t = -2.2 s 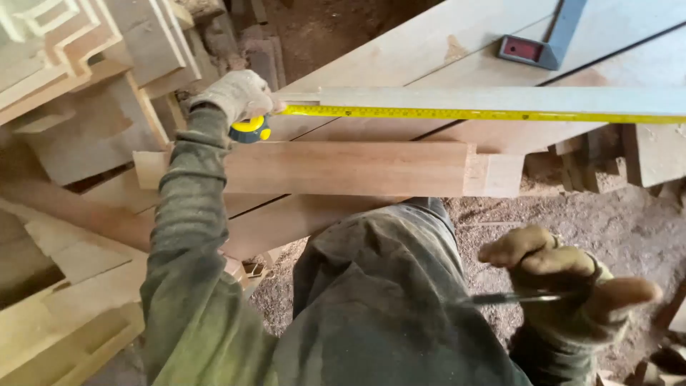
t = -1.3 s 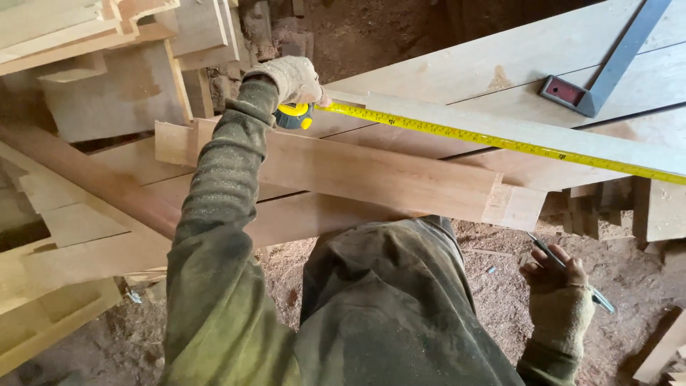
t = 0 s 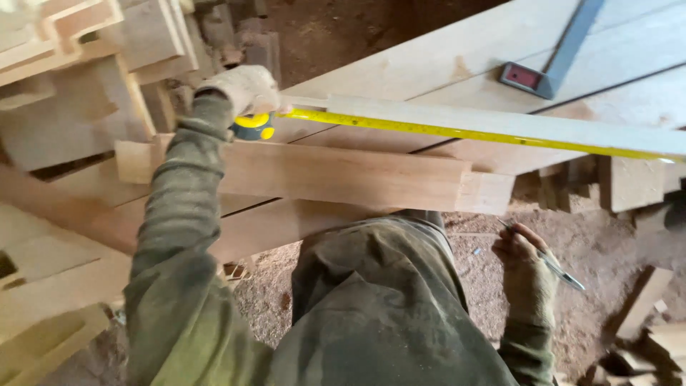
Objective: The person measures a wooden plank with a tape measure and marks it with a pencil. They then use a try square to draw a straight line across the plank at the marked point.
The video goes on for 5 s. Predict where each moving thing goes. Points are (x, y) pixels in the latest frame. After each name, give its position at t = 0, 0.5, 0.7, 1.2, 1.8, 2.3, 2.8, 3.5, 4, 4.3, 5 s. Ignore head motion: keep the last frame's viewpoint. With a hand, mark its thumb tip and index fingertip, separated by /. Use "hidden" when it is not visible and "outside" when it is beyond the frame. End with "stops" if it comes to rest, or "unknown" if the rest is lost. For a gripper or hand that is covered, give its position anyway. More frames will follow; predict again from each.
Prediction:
yellow tape measure: (253, 125) (239, 126) (242, 125) (227, 129) (245, 127) (240, 123) (241, 124) (241, 124) (248, 123) stops
grey marking pen: (543, 256) (630, 233) outside outside outside (606, 120) (589, 115) (579, 118) (587, 125) (610, 140) (620, 204)
left hand: (289, 111)/(267, 104) (283, 110)/(256, 111) (284, 110)/(254, 114) (268, 112)/(241, 120) (286, 107)/(256, 119) (284, 107)/(248, 115) (284, 110)/(251, 118) (283, 109)/(250, 118) (292, 108)/(259, 115) (289, 111)/(258, 101) (293, 106)/(261, 107)
right hand: (516, 236)/(513, 225) (623, 202)/(638, 194) outside outside outside (552, 126)/(550, 123) (538, 127)/(535, 127) (530, 129)/(528, 128) (536, 122)/(533, 119) (598, 151)/(596, 151) (575, 186)/(577, 181)

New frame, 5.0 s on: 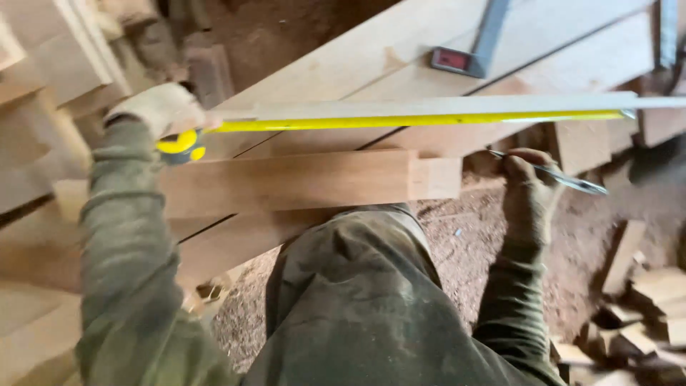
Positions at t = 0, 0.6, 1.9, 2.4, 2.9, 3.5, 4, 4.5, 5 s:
yellow tape measure: (180, 147) (173, 146) (236, 236) (353, 233) (343, 226) (338, 234) (304, 189) (290, 159) (268, 149)
grey marking pen: (550, 173) (560, 195) hidden hidden hidden (479, 135) (529, 129) (522, 117) (543, 117)
left hand: (222, 121)/(191, 126) (219, 118)/(186, 139) (272, 207)/(264, 215) (371, 216)/(363, 210) (367, 242)/(352, 206) (360, 212)/(356, 208) (343, 153)/(325, 165) (329, 120)/(304, 139) (306, 108)/(275, 127)
right hand: (508, 160)/(510, 155) (524, 181)/(524, 177) (583, 131)/(581, 132) unknown

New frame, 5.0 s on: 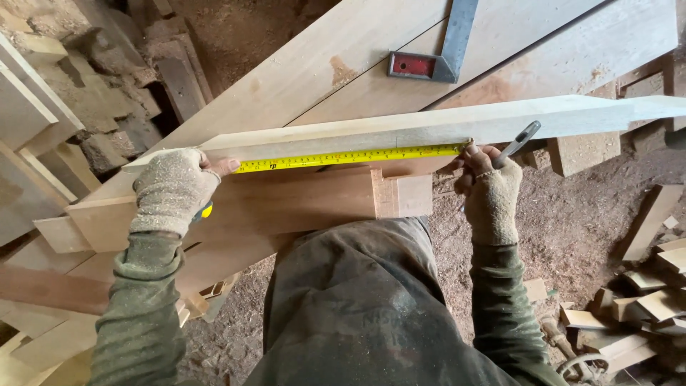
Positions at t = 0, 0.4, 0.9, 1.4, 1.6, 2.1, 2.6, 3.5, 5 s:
yellow tape measure: (202, 210) (197, 208) (193, 207) (192, 207) (190, 208) (188, 206) (187, 208) (192, 211) (193, 211)
grey marking pen: (509, 151) (508, 147) (509, 143) (508, 144) (507, 143) (505, 144) (510, 137) (513, 133) (560, 143)
left hand: (237, 160)/(211, 180) (237, 158)/(210, 175) (236, 161)/(209, 177) (234, 161)/(209, 180) (234, 160)/(209, 180) (232, 162)/(209, 178) (233, 162)/(201, 180) (236, 163)/(205, 180) (234, 165)/(196, 190)
right hand: (470, 145)/(463, 151) (469, 143)/(462, 153) (470, 143)/(462, 152) (469, 144)/(462, 154) (467, 144)/(462, 154) (467, 144)/(460, 154) (471, 153)/(461, 168) (474, 145)/(473, 159) (501, 134)/(494, 135)

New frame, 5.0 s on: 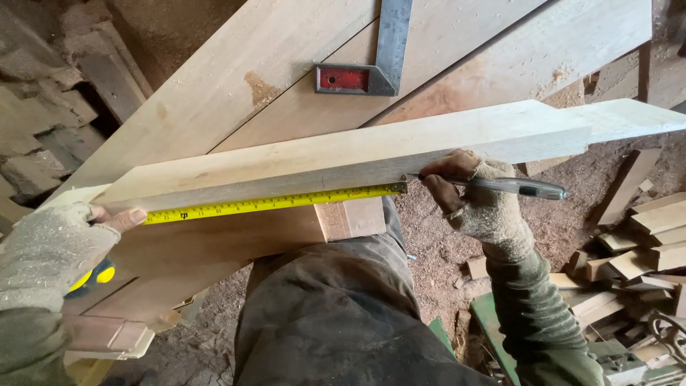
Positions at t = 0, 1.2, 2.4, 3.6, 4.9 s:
yellow tape measure: (91, 276) (94, 276) (94, 270) (97, 276) (114, 275)
grey marking pen: (493, 186) (492, 189) (438, 225) (401, 227) (432, 217)
left hand: (139, 211)/(94, 248) (141, 208)/(98, 248) (138, 209)/(107, 237) (142, 213)/(108, 243) (160, 204)/(105, 244)
right hand: (430, 173)/(424, 172) (446, 160)/(431, 171) (419, 195)/(419, 193) (429, 181)/(409, 176) (451, 172)/(447, 166)

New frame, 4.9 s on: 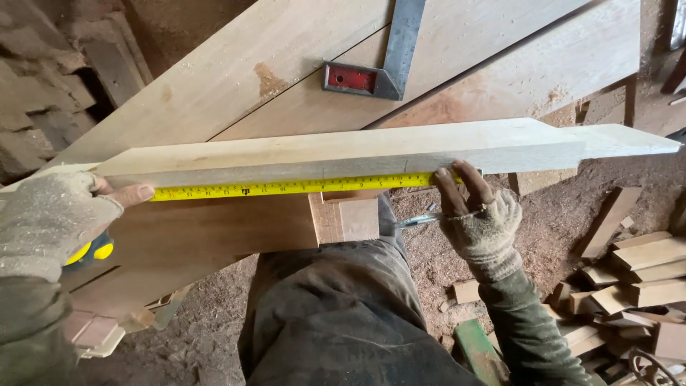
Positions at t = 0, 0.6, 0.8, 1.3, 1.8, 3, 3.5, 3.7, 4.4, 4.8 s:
grey marking pen: (423, 220) (422, 219) (422, 218) (422, 218) (418, 214) (412, 199) (415, 207) stops
left hand: (150, 184)/(87, 219) (155, 187)/(97, 220) (155, 186)/(94, 217) (154, 185)/(91, 215) (153, 187)/(114, 213) (147, 191)/(111, 214) (148, 185)/(105, 219) (149, 186)/(98, 221) (150, 187)/(98, 215) (146, 190)/(110, 209)
right hand: (444, 178)/(441, 169) (444, 185)/(435, 171) (441, 182)/(436, 170) (441, 180)/(436, 167) (439, 172)/(426, 168) (430, 172)/(423, 169) (429, 173)/(426, 171) (428, 175)/(427, 170) (427, 172)/(423, 171) (422, 171)/(422, 172)

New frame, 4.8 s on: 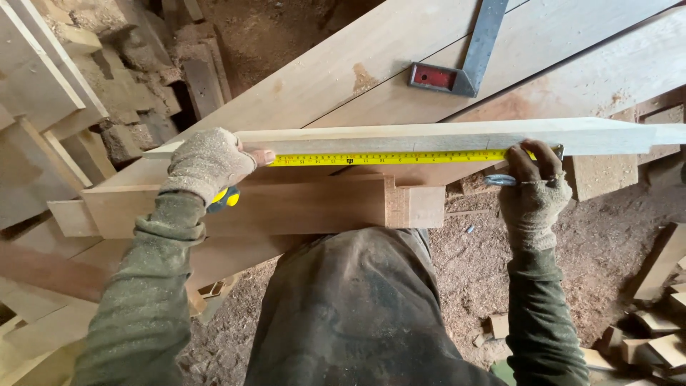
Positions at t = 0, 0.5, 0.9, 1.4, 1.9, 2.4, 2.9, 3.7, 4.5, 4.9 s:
yellow tape measure: (224, 198) (227, 199) (227, 199) (225, 199) (224, 199) (224, 200) (226, 199) (223, 200) (177, 210) (174, 207)
grey marking pen: (505, 180) (504, 179) (503, 178) (503, 179) (503, 180) (503, 179) (505, 179) (502, 181) (443, 193) (433, 193)
left hand: (270, 156)/(237, 171) (270, 156)/(237, 169) (270, 153)/(239, 167) (271, 155)/(236, 169) (270, 154)/(236, 167) (271, 155)/(237, 164) (269, 153)/(237, 165) (271, 155)/(232, 177) (225, 164)/(210, 150) (220, 154)/(206, 153)
right hand: (510, 150)/(514, 148) (514, 152)/(510, 149) (514, 154)/(510, 149) (511, 153)/(511, 147) (507, 152)/(511, 148) (509, 152)/(509, 149) (515, 153)/(512, 149) (508, 156)/(512, 149) (465, 160)/(458, 152) (458, 162)/(449, 152)

